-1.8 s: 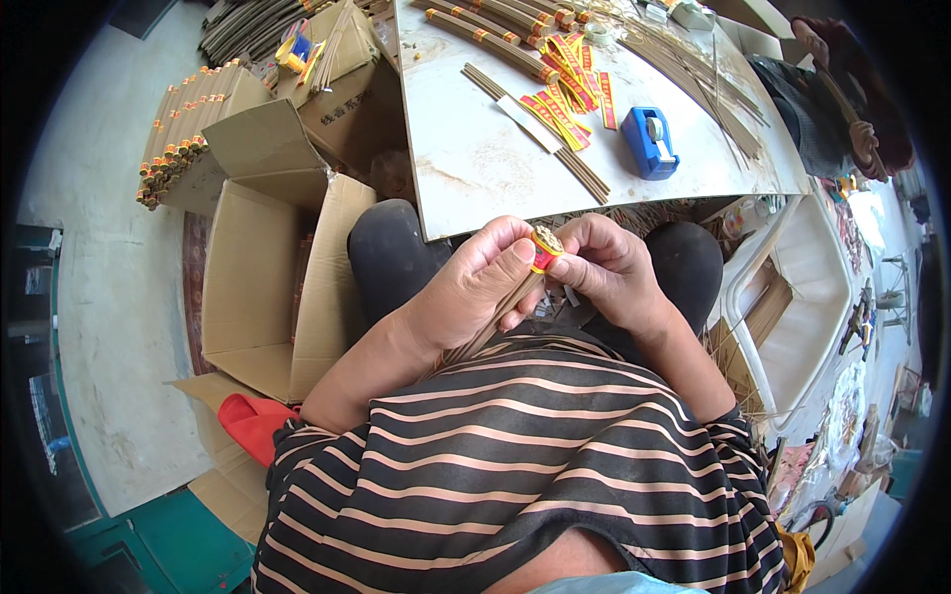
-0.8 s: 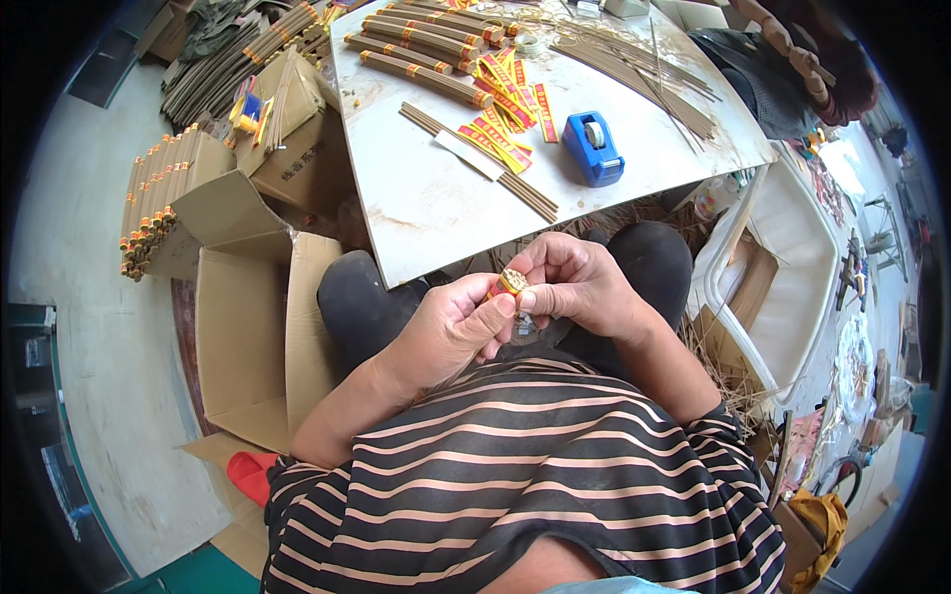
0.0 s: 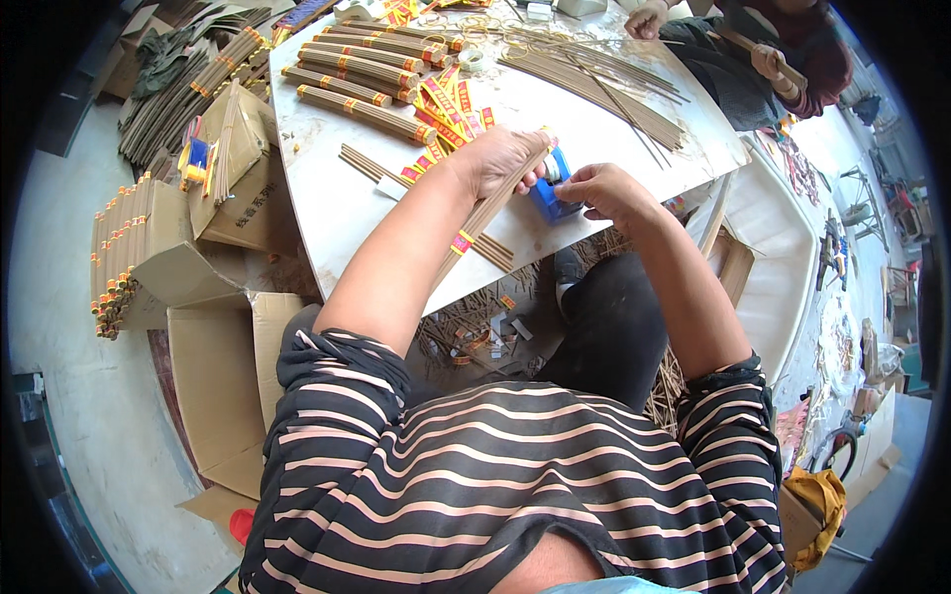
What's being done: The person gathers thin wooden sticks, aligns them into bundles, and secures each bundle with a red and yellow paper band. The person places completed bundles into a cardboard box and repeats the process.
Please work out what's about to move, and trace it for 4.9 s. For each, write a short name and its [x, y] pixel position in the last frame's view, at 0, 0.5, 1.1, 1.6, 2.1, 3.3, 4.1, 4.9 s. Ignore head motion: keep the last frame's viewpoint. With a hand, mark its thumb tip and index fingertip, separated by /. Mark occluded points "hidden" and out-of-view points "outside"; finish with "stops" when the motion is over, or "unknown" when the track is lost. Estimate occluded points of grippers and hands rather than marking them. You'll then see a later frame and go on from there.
bundle of thin wooden sticks: [468, 235] [473, 241] [470, 249] [400, 372] [390, 413] [411, 423] [427, 415] [242, 338]
red and yellow paper band: [544, 140] [546, 136] [541, 138] [481, 235] [460, 280] [469, 305] [477, 316] [63, 266]
piece of clear tape: hidden [568, 207] [577, 224] [515, 267] [475, 302] hidden hidden hidden
left hand: [554, 135]/[552, 154] [558, 136]/[557, 153] [549, 135]/[551, 152] [504, 262]/[508, 247] [485, 307]/[492, 270] [484, 351]/[499, 312] [433, 293]/[500, 242] [47, 328]/[91, 228]
right hand: [554, 189]/[564, 193] [576, 212]/[575, 220] [589, 215]/[585, 222] [524, 275]/[524, 286] [477, 315]/[488, 315] [483, 320]/[498, 306] [499, 322]/[485, 297] [416, 440]/[406, 415]

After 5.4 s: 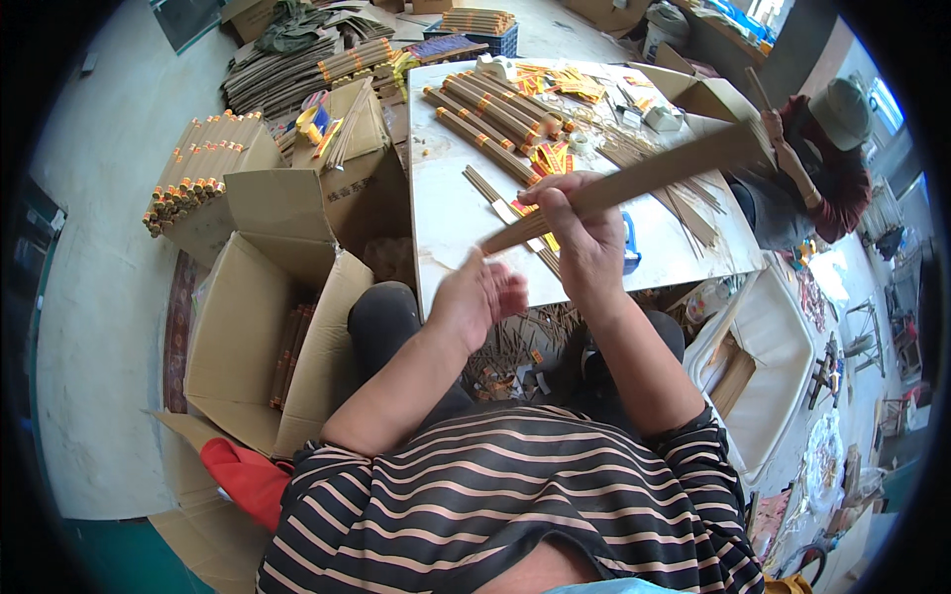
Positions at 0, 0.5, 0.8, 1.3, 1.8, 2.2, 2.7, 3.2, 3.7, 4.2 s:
bundle of thin wooden sticks: [617, 189] [495, 187] [460, 238] [483, 242] [490, 253] [480, 184] [475, 191] [504, 247] [546, 313] [520, 339]
red and yellow paper band: [489, 248] [489, 282] [490, 355] [539, 359] [545, 390] hidden hidden hidden hidden hidden
left hand: [475, 250]/[499, 262] [439, 211]/[431, 193] [468, 149]/[469, 135] [469, 123]/[455, 120] [498, 136]/[490, 116] [525, 152]/[487, 122] [513, 155]/[495, 166] [549, 172]/[520, 194] [617, 308]/[580, 296] [570, 345]/[553, 320]
right hand: [548, 197]/[545, 190] [465, 218]/[479, 213] [444, 281]/[456, 281] [465, 278]/[489, 275] [463, 277]/[477, 271] [450, 228]/[461, 195] [443, 221]/[449, 193] [473, 278]/[472, 247] [486, 324]/[490, 270] [477, 349]/[478, 318]

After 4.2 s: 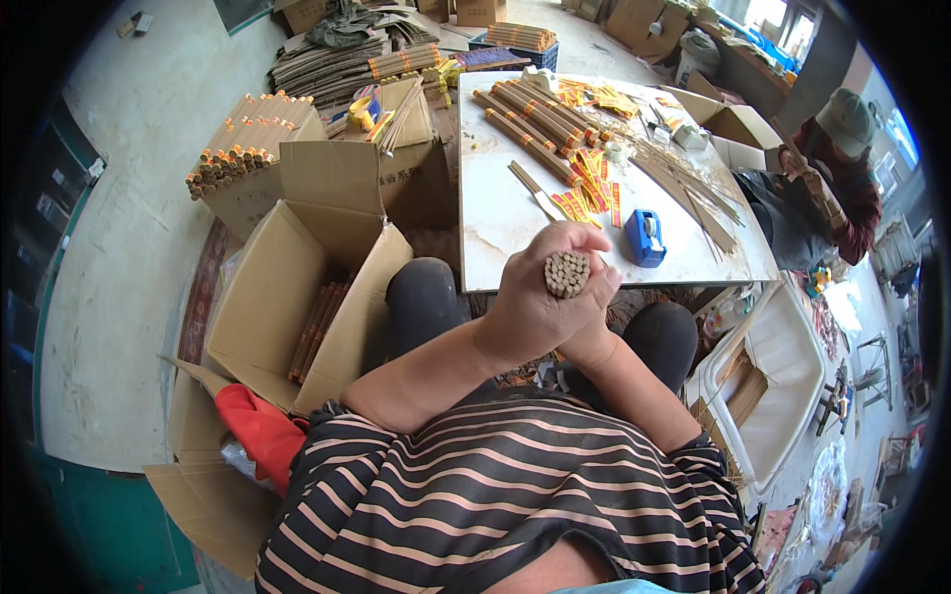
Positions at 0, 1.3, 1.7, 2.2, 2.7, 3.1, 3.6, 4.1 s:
bundle of thin wooden sticks: [566, 282] [541, 249] [539, 246] [570, 178] [555, 165] [534, 152] [536, 173] [430, 277]
left hand: [614, 274]/[599, 253] [591, 226]/[576, 223] [588, 223]/[563, 233] [610, 150]/[585, 160] [590, 144]/[567, 151] [573, 114]/[555, 135] [580, 133]/[562, 146] [513, 232]/[492, 228]
right hand: [522, 301]/[525, 273] [518, 289]/[525, 261] [520, 283]/[529, 259] [525, 208]/[535, 186] [521, 192]/[531, 169] [506, 187]/[518, 166] [505, 212]/[509, 194] [597, 212]/[597, 212]

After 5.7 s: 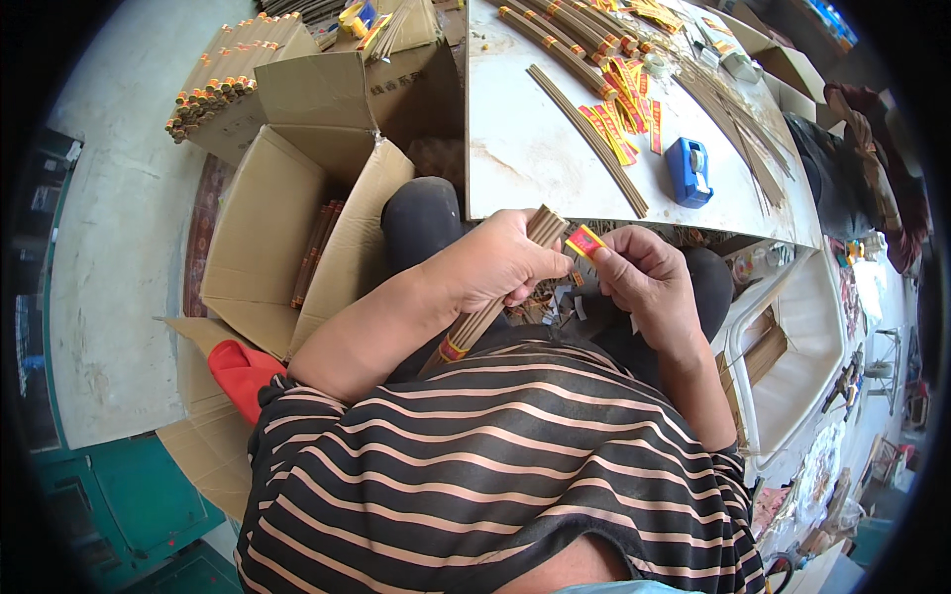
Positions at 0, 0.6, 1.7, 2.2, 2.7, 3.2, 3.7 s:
bundle of thin wooden sticks: [478, 315] [498, 316] [534, 293] [551, 305] [557, 323] [561, 335] [554, 333]
red and yellow paper band: [585, 242] [570, 236] [593, 244] [602, 258] [609, 276] [605, 291] [610, 315]
left hand: [572, 261]/[559, 252] [572, 277]/[579, 259] [576, 233]/[579, 228] [597, 259]/[598, 227] [609, 278]/[593, 237] [604, 297]/[602, 255] [592, 273]/[604, 258]
right hand: [598, 247]/[592, 257] [576, 247]/[575, 259] [587, 253]/[605, 258] [606, 279]/[586, 262] [609, 299]/[595, 283] [612, 314]/[602, 296] [620, 323]/[609, 313]

